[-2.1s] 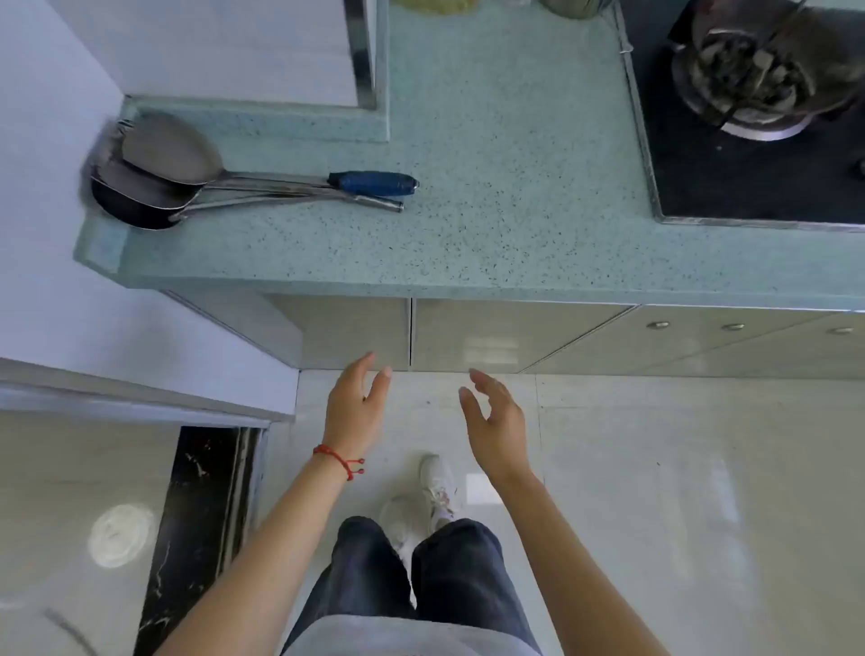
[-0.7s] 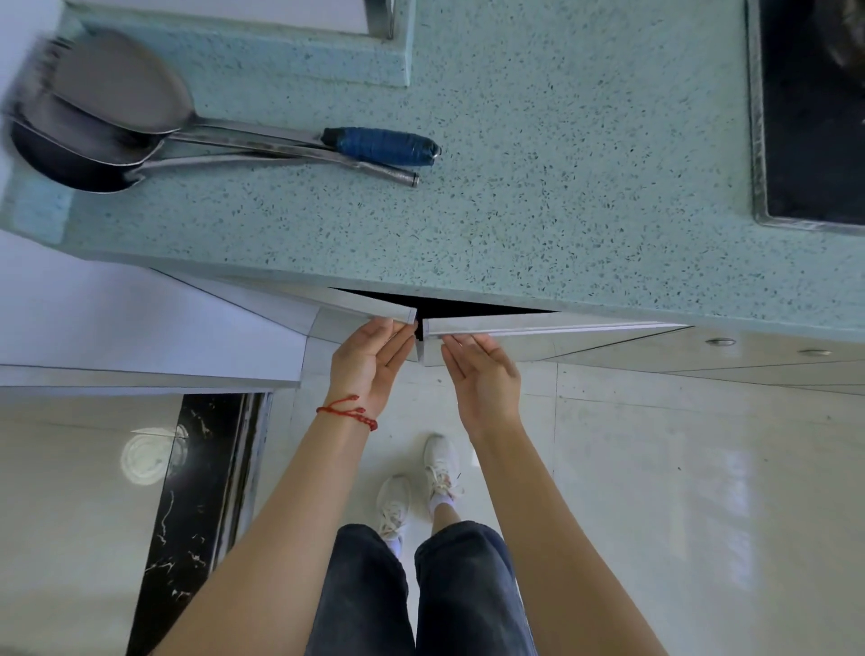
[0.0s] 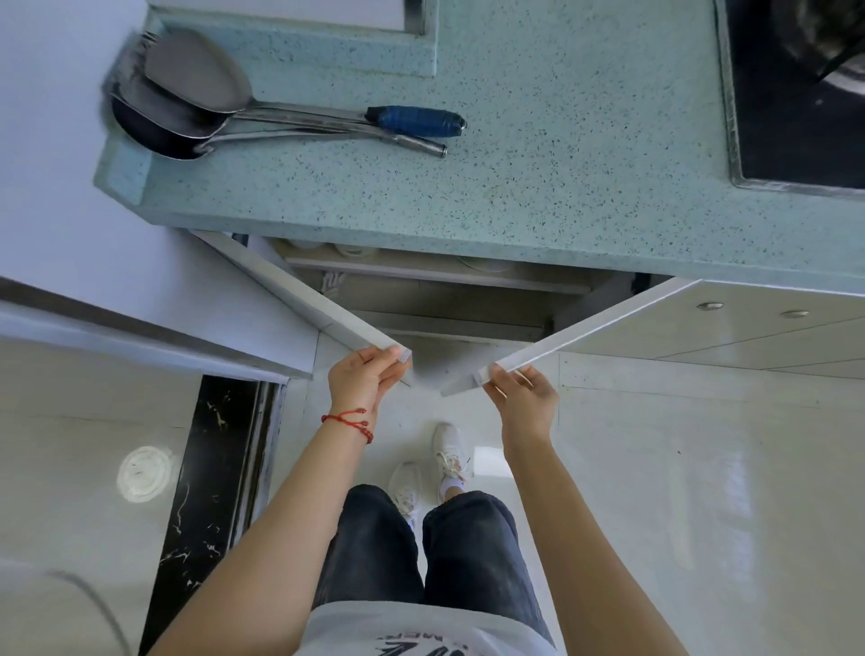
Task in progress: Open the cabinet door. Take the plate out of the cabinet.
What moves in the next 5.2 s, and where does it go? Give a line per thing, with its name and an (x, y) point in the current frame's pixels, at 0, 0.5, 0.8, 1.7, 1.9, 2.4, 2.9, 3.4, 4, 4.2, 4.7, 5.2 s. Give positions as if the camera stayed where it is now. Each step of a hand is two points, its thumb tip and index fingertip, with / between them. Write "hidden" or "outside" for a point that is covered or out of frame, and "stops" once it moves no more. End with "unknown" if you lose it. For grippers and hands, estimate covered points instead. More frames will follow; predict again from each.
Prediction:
cabinet door with silver frame: (324, 319) (301, 346) (283, 360) (284, 365) (281, 362) (278, 361) (271, 365) (352, 346) stops
cabinet door with silver frame: (557, 344) (570, 371) (579, 378) (590, 387) (589, 387) (602, 393) (613, 395) (601, 359) stops
left hand: (400, 348)/(395, 349) (352, 407)/(346, 407) (324, 431)/(320, 431) (306, 456)/(299, 453) (299, 463)/(292, 447) (281, 473)/(270, 454) (240, 491)/(229, 469) (291, 529)/(298, 523) (378, 494)/(370, 437) (411, 457)/(395, 408) (460, 359)/(442, 328) (466, 311)/(453, 294)
right hand: (491, 366)/(501, 371) (522, 419)/(526, 417) (546, 450)/(564, 466) (580, 486)/(585, 494) (591, 490)/(596, 488) (643, 520)/(650, 513) (669, 542)/(669, 529) (546, 545)/(568, 516) (485, 485)/(504, 448) (516, 453)/(531, 421) (532, 360)/(541, 341) (514, 316)/(523, 302)

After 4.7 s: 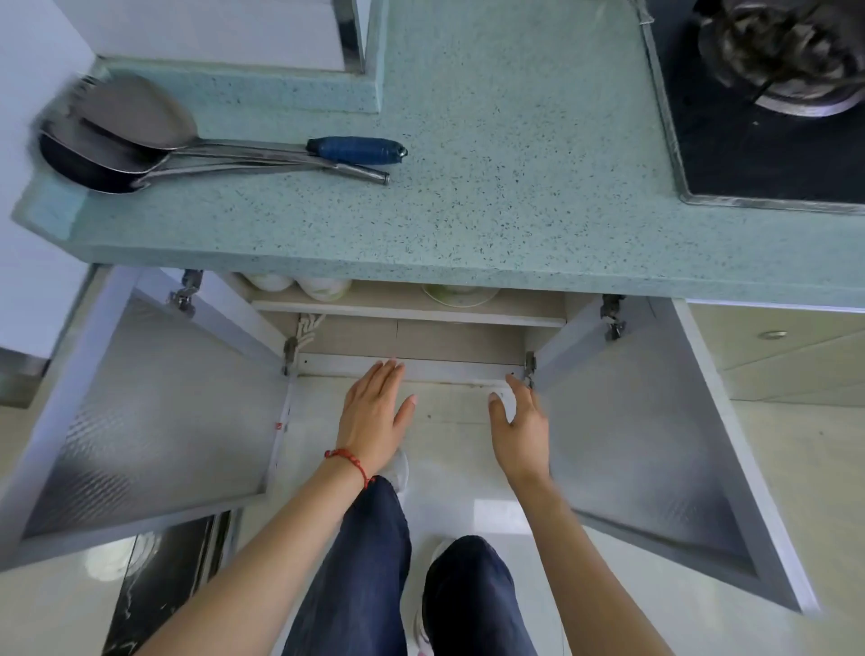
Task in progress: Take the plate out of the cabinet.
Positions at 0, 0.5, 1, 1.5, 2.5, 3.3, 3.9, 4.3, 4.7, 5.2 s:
white plate with green floral pattern: (461, 291) (461, 291) (461, 291) (461, 291) (458, 287) (459, 307) (459, 307) (460, 309) (463, 316) (466, 318)
left hand: (413, 393)/(399, 362) (431, 346)/(420, 330) (438, 321)/(429, 303) (434, 300)/(429, 289) (442, 302)/(441, 300) (437, 325)/(429, 312) (429, 318)/(421, 306) (428, 322)/(419, 307) (425, 324)/(421, 306) (428, 331)/(428, 317)
right hand: (496, 392)/(506, 373) (484, 350)/(494, 335) (471, 328)/(478, 313) (484, 308)/(491, 296) (483, 308)/(480, 306) (481, 329)/(487, 322) (485, 323)/(488, 315) (491, 325)/(498, 315) (498, 328)/(501, 322) (499, 336)/(501, 327)

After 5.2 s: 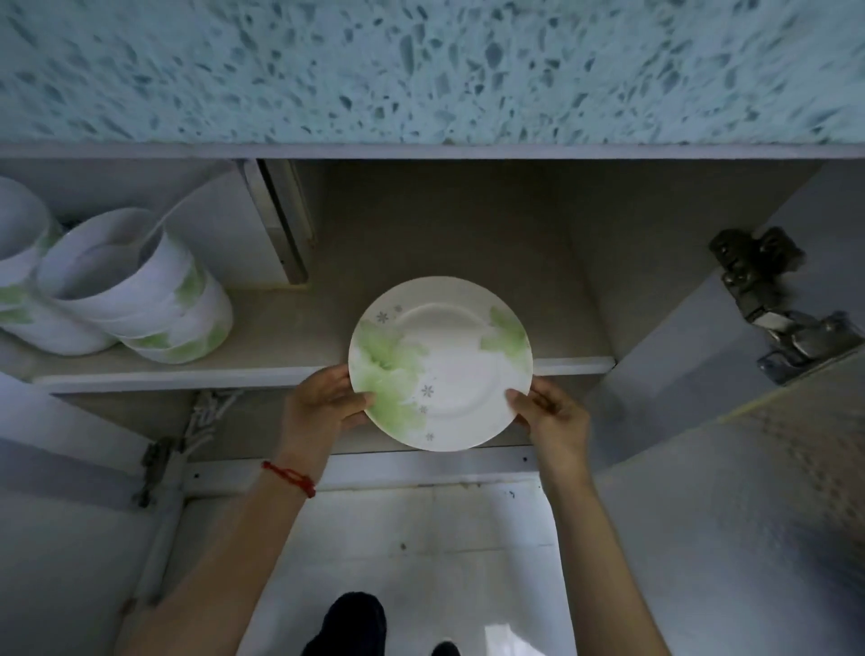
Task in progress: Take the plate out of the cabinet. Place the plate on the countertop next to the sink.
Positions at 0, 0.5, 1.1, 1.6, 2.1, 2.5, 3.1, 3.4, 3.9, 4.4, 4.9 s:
white plate with green floral pattern: (441, 363) (465, 406) outside hidden hidden hidden hidden hidden hidden hidden hidden
left hand: (372, 398)/(370, 371) (357, 466)/(356, 423) outside unknown
right hand: (506, 394)/(509, 376) (561, 460)/(564, 434) outside unknown

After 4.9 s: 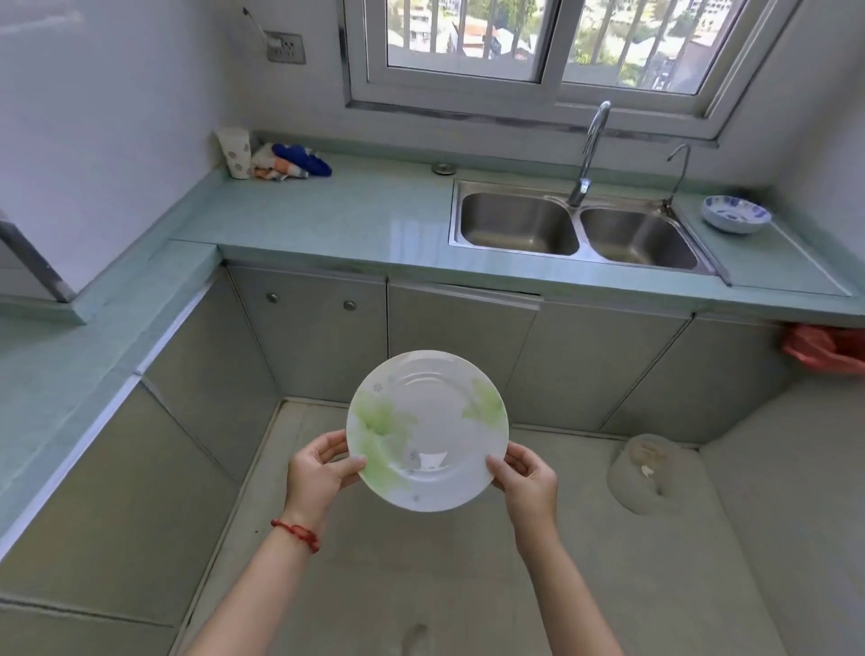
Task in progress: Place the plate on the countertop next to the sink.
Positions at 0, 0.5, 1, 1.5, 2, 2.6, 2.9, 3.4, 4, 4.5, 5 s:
white plate with green floral pattern: (427, 430) (430, 307) (406, 230) (411, 203) (408, 196) (398, 200) (398, 199) (397, 199) (398, 194) stops
left hand: (366, 459)/(360, 434) (383, 329)/(379, 309) (369, 246)/(365, 232) (381, 218)/(376, 209) (381, 208)/(376, 204) (372, 212)/(369, 209) (372, 214)/(369, 207) (371, 212)/(367, 207) (373, 206)/(369, 202) (370, 197)/(367, 197) (379, 195)/(376, 192)
right hand: (488, 458)/(491, 446) (475, 329)/(479, 317) (442, 249)/(443, 240) (441, 215)/(441, 211) (435, 209)/(434, 203) (424, 211)/(423, 206) (423, 213)/(422, 204) (423, 209)/(423, 206) (424, 203)/(425, 205) (428, 201)/(432, 202) (425, 195)/(433, 194)

